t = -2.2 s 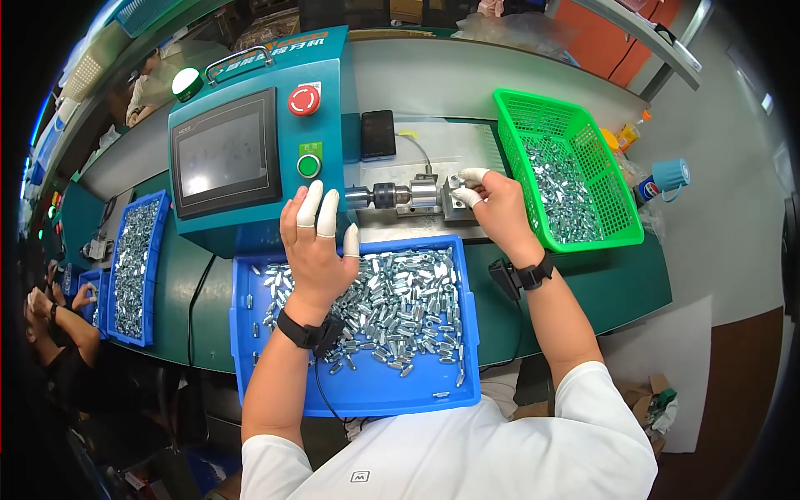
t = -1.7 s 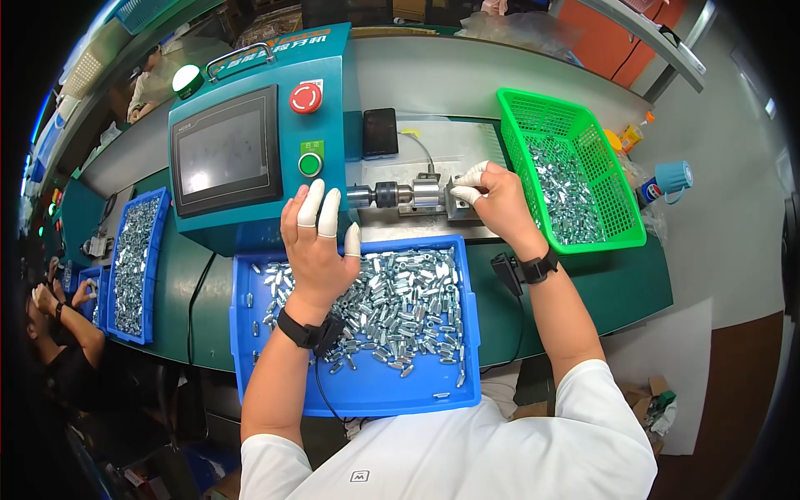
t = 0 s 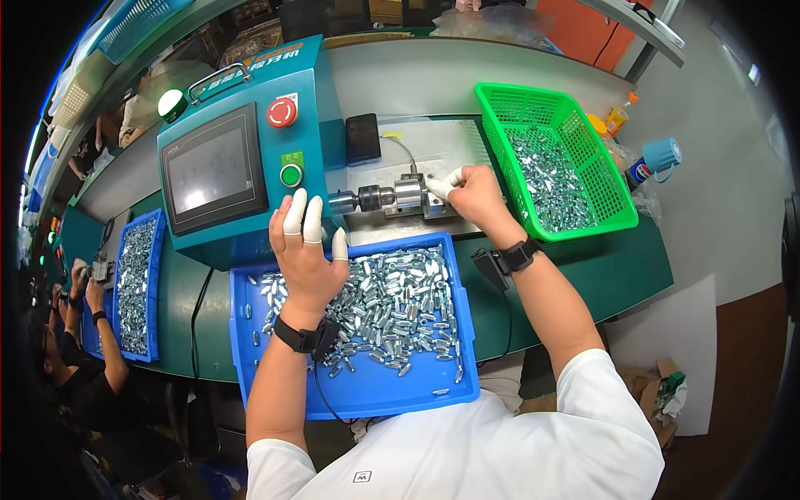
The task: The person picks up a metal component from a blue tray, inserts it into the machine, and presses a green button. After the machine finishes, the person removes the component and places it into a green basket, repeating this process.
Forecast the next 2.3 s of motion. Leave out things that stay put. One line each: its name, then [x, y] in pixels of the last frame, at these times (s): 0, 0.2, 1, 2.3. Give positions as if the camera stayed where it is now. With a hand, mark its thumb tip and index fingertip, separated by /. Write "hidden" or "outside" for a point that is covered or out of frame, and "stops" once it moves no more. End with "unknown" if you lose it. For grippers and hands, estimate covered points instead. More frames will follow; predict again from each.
right hand: [430, 187]/[442, 195] [424, 186]/[438, 196] [425, 186]/[438, 195] [462, 271]/[451, 251]

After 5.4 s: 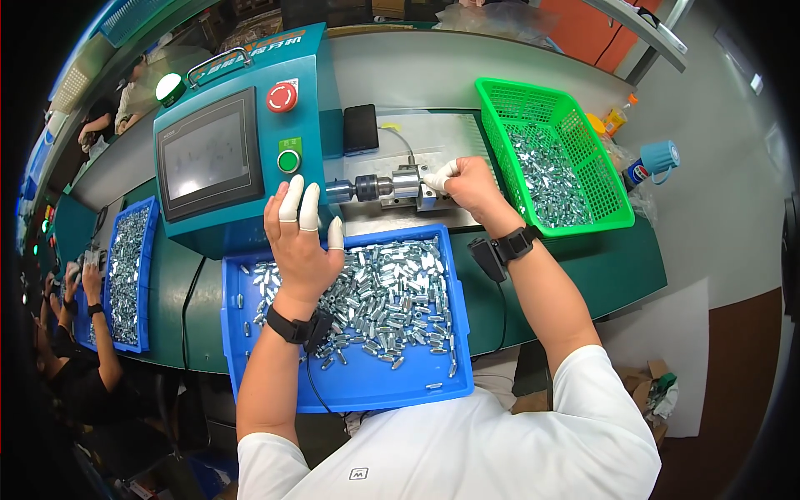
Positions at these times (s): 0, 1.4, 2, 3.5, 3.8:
right hand: [423, 181]/[430, 184] [438, 195]/[434, 174] [432, 295]/[413, 272] [434, 180]/[440, 175] [431, 177]/[439, 175]

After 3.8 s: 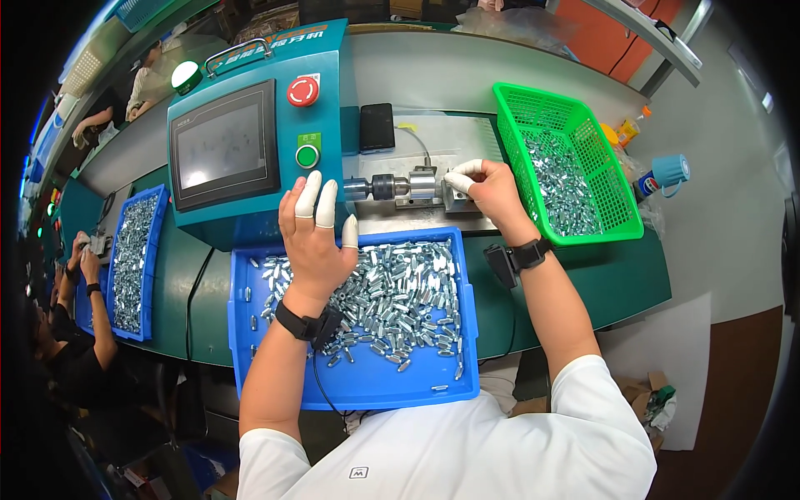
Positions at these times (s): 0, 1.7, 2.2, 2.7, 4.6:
right hand: [445, 180]/[453, 178] [437, 180]/[446, 191] [456, 189]/[459, 188] [450, 202]/[447, 177] [454, 224]/[450, 205]

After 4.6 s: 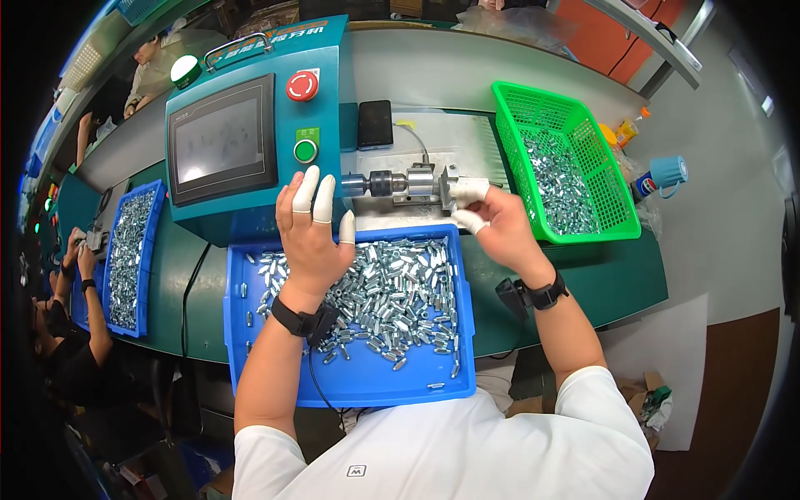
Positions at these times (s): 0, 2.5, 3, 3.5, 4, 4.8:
small silver metal component: [455, 206] [437, 176] [454, 179] hidden hidden hidden
small silver metal component: hidden hidden hidden hidden [418, 267] [447, 175]
right hand: [451, 221]/[448, 201] [442, 180]/[449, 186] [457, 186]/[462, 177] [493, 173]/[499, 148] [432, 275]/[424, 267] [454, 179]/[453, 173]

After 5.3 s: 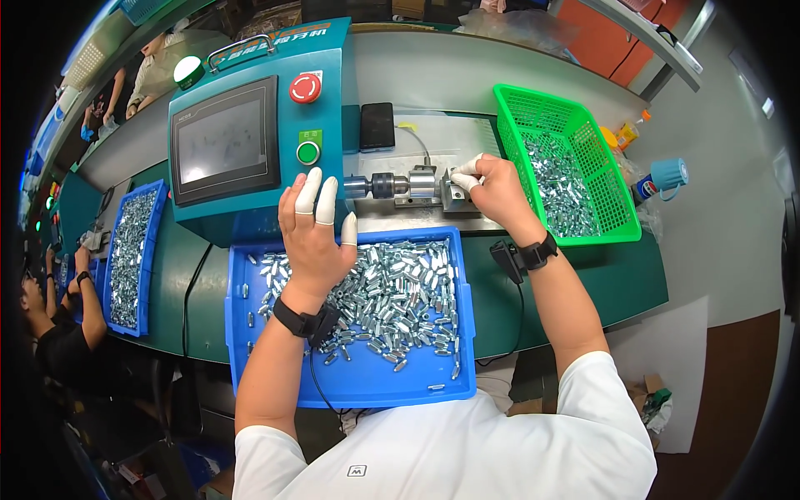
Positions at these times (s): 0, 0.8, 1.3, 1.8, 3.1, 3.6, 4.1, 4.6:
small silver metal component: [450, 174] [439, 175] [437, 173] [438, 174] [555, 173] hidden hidden hidden
small silver metal component: hidden hidden hidden hidden hidden [408, 277] [436, 239] [451, 178]
right hand: [453, 179]/[456, 174] [442, 181]/[456, 191] [437, 180]/[450, 190] [438, 180]/[450, 190] [528, 176]/[537, 158] [431, 299]/[413, 283] [440, 249]/[436, 239] [457, 183]/[457, 178]

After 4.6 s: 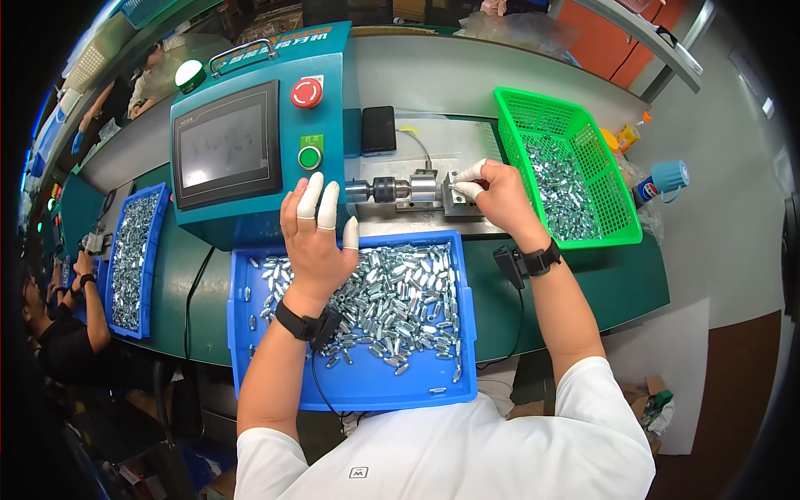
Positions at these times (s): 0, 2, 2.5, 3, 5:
right hand: [458, 187]/[458, 182] [437, 184]/[450, 192] [441, 185]/[451, 194] [464, 194]/[466, 184] [462, 185]/[464, 180]

